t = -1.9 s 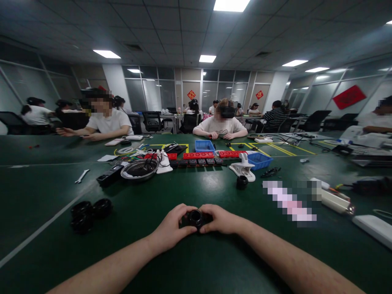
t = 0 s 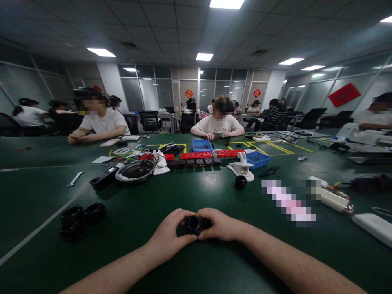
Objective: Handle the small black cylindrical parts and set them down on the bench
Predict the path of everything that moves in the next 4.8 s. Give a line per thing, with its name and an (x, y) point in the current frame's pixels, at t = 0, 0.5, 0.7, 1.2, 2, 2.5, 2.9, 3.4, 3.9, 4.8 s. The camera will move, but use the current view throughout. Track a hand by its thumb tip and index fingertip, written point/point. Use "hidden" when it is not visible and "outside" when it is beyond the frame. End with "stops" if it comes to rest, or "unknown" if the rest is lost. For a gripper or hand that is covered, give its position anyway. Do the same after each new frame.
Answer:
right hand: (200, 241)/(197, 227) (192, 245)/(195, 223) (201, 241)/(194, 230) (190, 243)/(199, 226) (190, 238)/(199, 224) (202, 240)/(198, 228) (190, 240)/(199, 223) (200, 240)/(199, 228) (193, 248)/(192, 222) (198, 242)/(191, 226)

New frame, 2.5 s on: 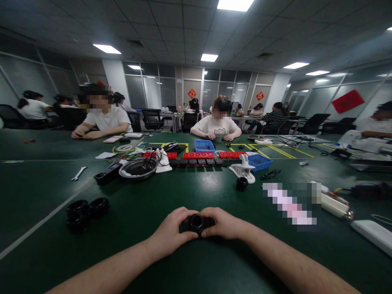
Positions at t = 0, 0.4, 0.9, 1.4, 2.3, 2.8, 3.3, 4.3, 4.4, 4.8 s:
right hand: (203, 238)/(200, 226) (192, 238)/(201, 222) (202, 238)/(200, 226) (194, 245)/(194, 220) (199, 240)/(193, 224) (192, 236)/(200, 222) (201, 234)/(196, 224) (202, 235)/(198, 224) (199, 237)/(199, 222) (198, 244)/(192, 217)

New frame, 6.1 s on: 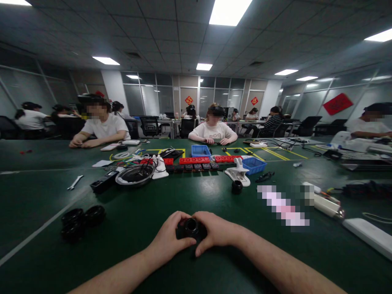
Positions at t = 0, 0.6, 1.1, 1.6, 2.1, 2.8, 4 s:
black cylindrical part with narrow neck: (190, 227) (189, 229) (186, 226) (187, 234) (247, 215) (248, 188) (248, 188)
black ring-shaped cap: (192, 231) (198, 208) (207, 211) (206, 214) (206, 214) (206, 214) (254, 174)
left hand: (193, 241)/(192, 222) (195, 243)/(190, 227) (191, 240)/(186, 223) (190, 246)/(182, 235) (194, 250)/(184, 239) (193, 243)/(184, 237) (188, 227)/(185, 236)
right hand: (198, 256)/(191, 225) (196, 215)/(197, 204) (205, 220)/(203, 202) (183, 248)/(189, 233) (242, 222)/(246, 216) (239, 200)/(244, 198) (248, 174)/(253, 169)

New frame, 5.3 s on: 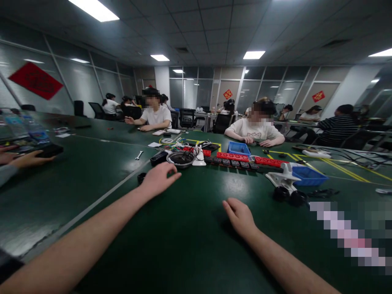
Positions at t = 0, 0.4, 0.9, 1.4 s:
black cylindrical connector: hidden (154, 180) (161, 177) (230, 209)
left hand: (180, 174)/(176, 175) (158, 185)/(161, 175) (167, 182)/(167, 176) (240, 221)/(237, 206)
right hand: (224, 202)/(230, 213) (223, 202)/(225, 210) (224, 200)/(227, 209) (254, 186)/(260, 203)

